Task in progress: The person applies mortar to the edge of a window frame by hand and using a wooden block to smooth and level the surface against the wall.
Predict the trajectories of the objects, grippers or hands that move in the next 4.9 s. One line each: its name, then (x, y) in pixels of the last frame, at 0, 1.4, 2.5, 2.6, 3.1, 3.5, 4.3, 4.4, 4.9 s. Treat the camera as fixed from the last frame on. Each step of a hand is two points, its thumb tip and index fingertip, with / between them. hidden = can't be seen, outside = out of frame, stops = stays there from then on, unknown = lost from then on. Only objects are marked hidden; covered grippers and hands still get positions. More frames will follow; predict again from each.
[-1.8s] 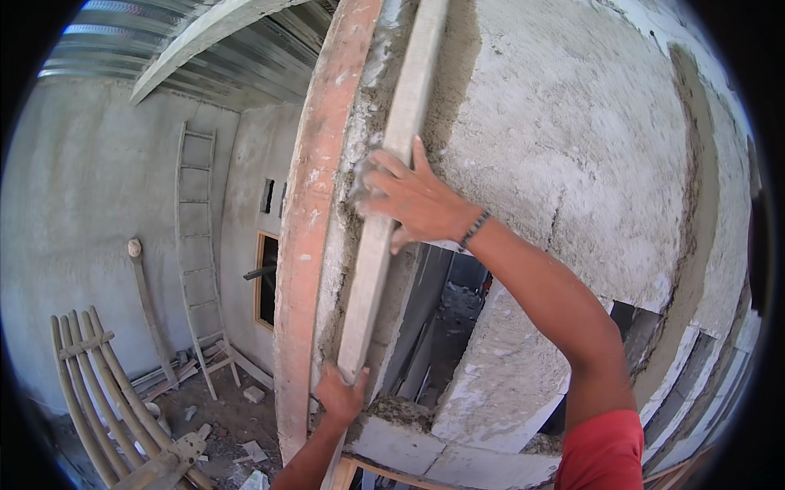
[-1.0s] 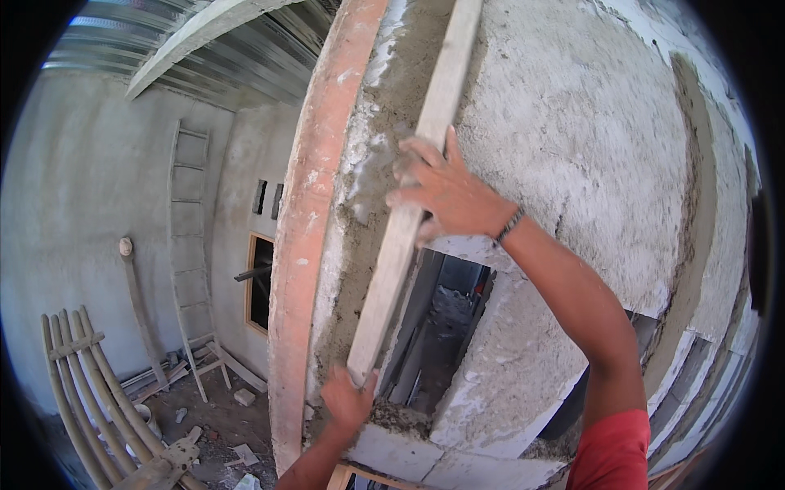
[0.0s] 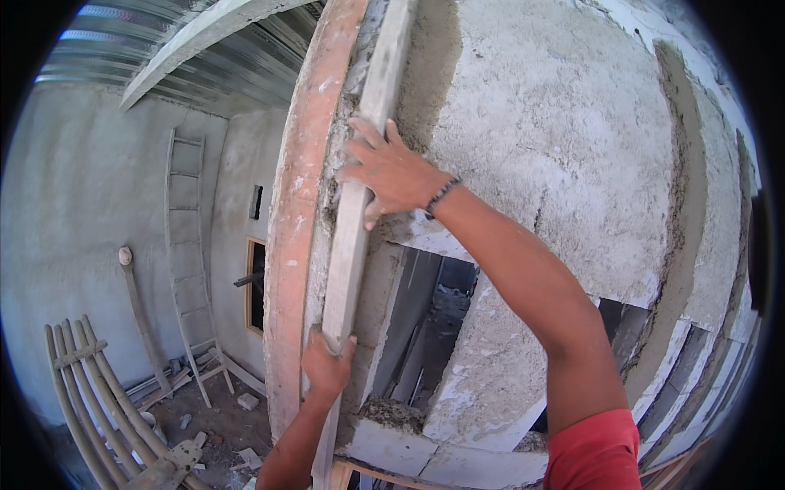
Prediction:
long wooden screed board: (352, 227) (385, 213) (391, 199) (380, 191) (359, 188) (399, 185) (370, 221) (370, 238) (387, 302)
left hand: (354, 340)/(329, 340) (370, 339)/(341, 338) (380, 315)/(352, 315) (373, 301)/(343, 300) (361, 297)/(331, 292) (391, 295)/(363, 290) (366, 325)/(339, 326) (364, 344)/(338, 347) (372, 402)/(350, 406)
right hand: (374, 223)/(348, 177) (403, 216)/(378, 168) (412, 195)/(387, 151) (400, 180)/(374, 136) (383, 176)/(354, 134) (431, 162)/(399, 120) (393, 208)/(368, 164) (388, 233)/(366, 191) (397, 321)/(376, 290)

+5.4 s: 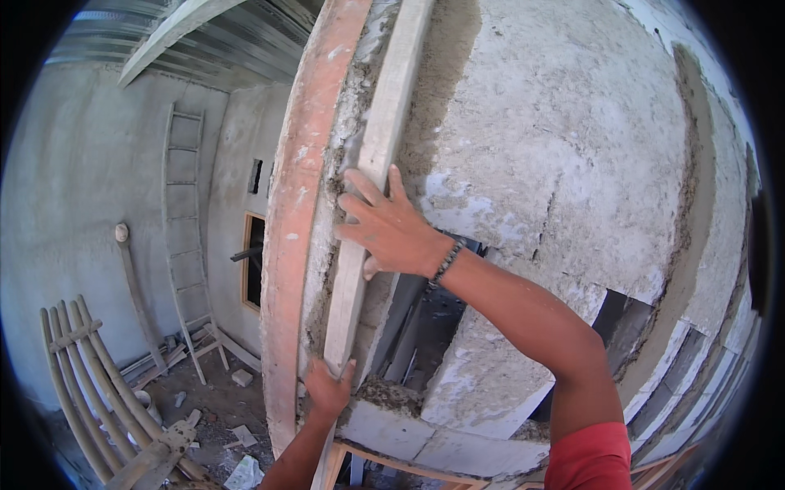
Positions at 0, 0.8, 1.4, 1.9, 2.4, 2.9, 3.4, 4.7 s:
long wooden screed board: (351, 263) (410, 306) (461, 375) (462, 445) (493, 461) (507, 469) (514, 468) (371, 396)
left hand: (353, 362)/(330, 367) (365, 444)/(341, 441) (391, 483)/(375, 465) (362, 489)/(359, 475) (337, 482)/(325, 464) (346, 461)/(323, 435) (349, 459)/(335, 442) (348, 445)/(328, 435)
right hand: (369, 269)/(349, 233) (402, 378)/(383, 361) (440, 408)/(450, 375) (473, 441)/(484, 425) (500, 467)/(514, 443) (512, 476)/(525, 452) (511, 477)/(525, 454) (443, 437)/(455, 408)

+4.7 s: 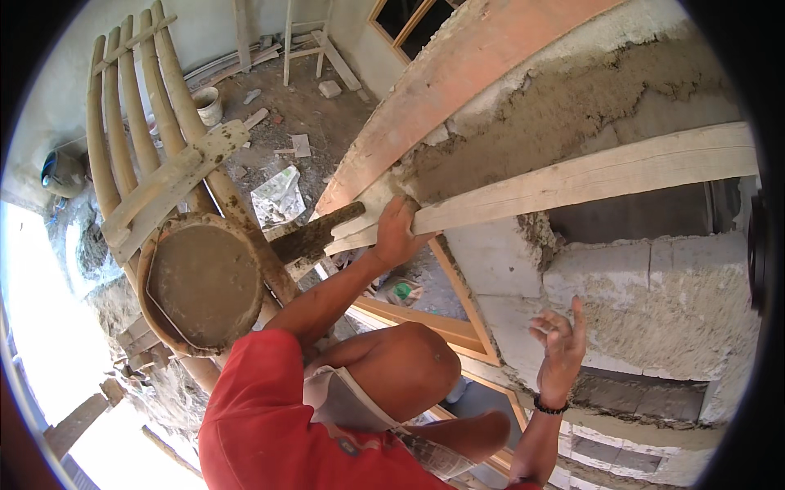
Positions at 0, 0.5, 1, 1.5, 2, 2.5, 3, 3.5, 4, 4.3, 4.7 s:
long wooden screed board: (503, 198) (489, 174) (465, 144) (469, 135) (476, 167) (495, 254) (507, 337) (512, 379) (514, 413) (511, 426) (485, 427)
left hand: (434, 233)/(420, 207) (430, 210)/(412, 190) (423, 197)/(405, 172) (434, 189)/(411, 164) (422, 211)/(407, 190) (420, 262)/(416, 241) (410, 329)/(414, 307) (391, 330)/(401, 314) (352, 288)/(359, 264) (351, 285)/(357, 263) (358, 272)/(364, 249)
right hand: (556, 331)/(574, 298) (533, 342)/(552, 311) (524, 353)/(541, 324) (529, 376)/(546, 353) (512, 357)/(530, 333) (522, 339)/(549, 308) (503, 367)/(518, 338) (504, 399)/(521, 381) (498, 423)/(512, 413) (485, 427)/(499, 419) (458, 423)/(467, 416)

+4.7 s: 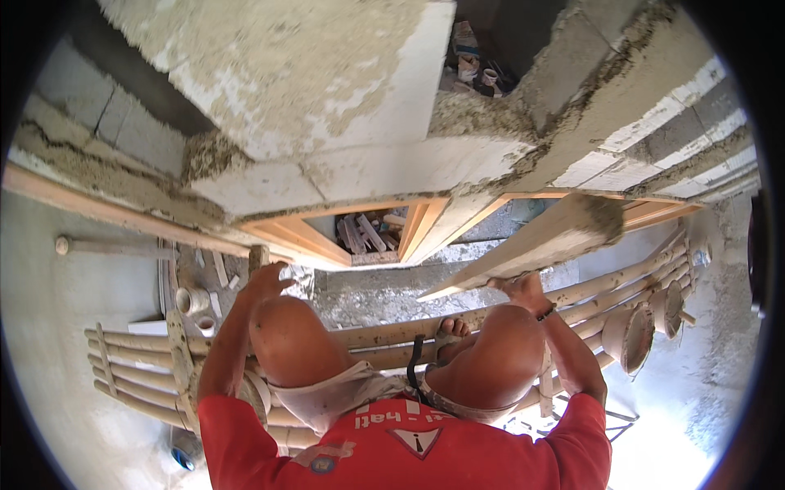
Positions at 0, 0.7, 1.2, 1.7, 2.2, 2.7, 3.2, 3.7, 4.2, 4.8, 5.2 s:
long wooden screed board: (521, 255) (472, 280) (468, 264) (469, 264) (460, 266) (460, 263) (479, 244) (450, 225) (445, 214) (486, 227) (486, 227)
left hand: (291, 284)/(282, 265) (285, 275)/(269, 247) (275, 243)/(238, 227) (301, 250)/(284, 224) (309, 248)/(303, 225) (294, 245)/(278, 224) (312, 271)/(316, 250) (281, 256)/(274, 263) (275, 251)/(266, 247) (399, 298)/(413, 275) (448, 265)/(469, 237)
right hand: (488, 284)/(492, 267) (457, 302)/(459, 283) (464, 281)/(468, 264) (470, 276)/(478, 256) (468, 274)/(471, 260) (471, 271)/(473, 262) (453, 270)/(460, 253) (424, 255)/(434, 236) (420, 249)/(430, 227) (481, 273)/(476, 274) (548, 263)/(535, 245)

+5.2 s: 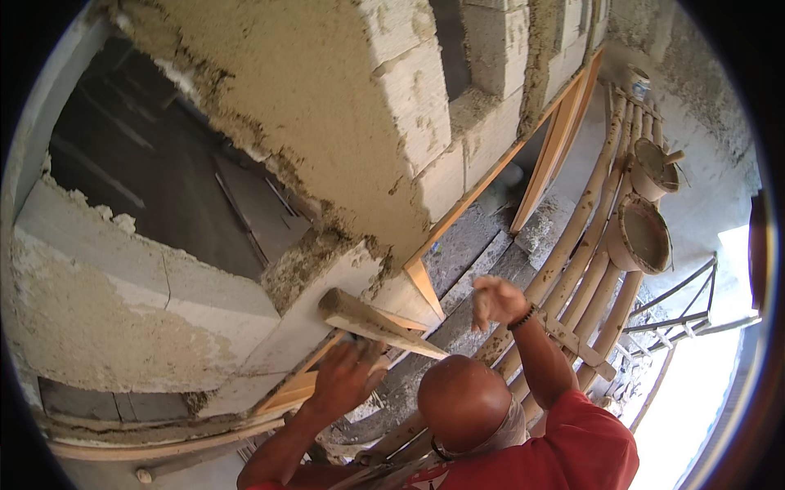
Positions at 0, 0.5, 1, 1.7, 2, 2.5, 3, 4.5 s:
long wooden screed board: (380, 327) (380, 327) (388, 336) (436, 308) (449, 297) (507, 258) (523, 231) (541, 223)
left hand: (376, 376)/(372, 348) (340, 321)/(315, 294) (354, 327)/(340, 302) (452, 301)/(425, 271) (433, 306)/(400, 259) (400, 323)/(384, 286) (394, 330)/(384, 295) (467, 117)/(456, 93)
right hand: (470, 296)/(451, 289) (466, 368)/(461, 353) (432, 365)/(422, 338) (423, 345)/(447, 316) (446, 329)/(457, 304) (489, 284)/(492, 272) (503, 254)/(507, 241) (526, 244)/(536, 235)

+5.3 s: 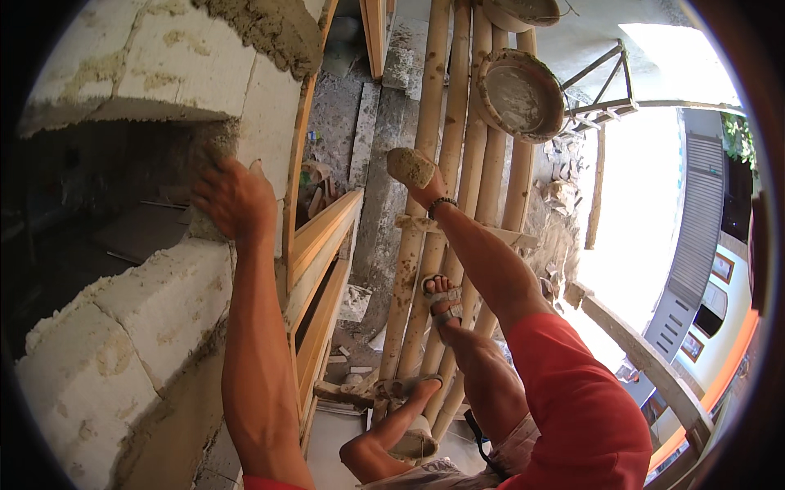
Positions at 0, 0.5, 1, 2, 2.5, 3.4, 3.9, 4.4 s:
long wooden screed board: (408, 168) (406, 172) (401, 163) (398, 142) (374, 124) (347, 47) (337, 41) (336, 33)
left hand: (253, 165)/(214, 154) (255, 174)/(206, 149) (259, 181)/(207, 161) (261, 197)/(215, 188) (262, 204)/(215, 194) (256, 179)/(202, 155) (260, 176)/(205, 150) (260, 174)/(205, 148)
right hand: (399, 171)/(402, 154) (407, 168)/(405, 149) (406, 164)/(400, 143) (406, 138)/(394, 123) (380, 123)/(376, 109) (346, 63)/(353, 48) (333, 57)/(339, 42) (326, 57)/(332, 39)

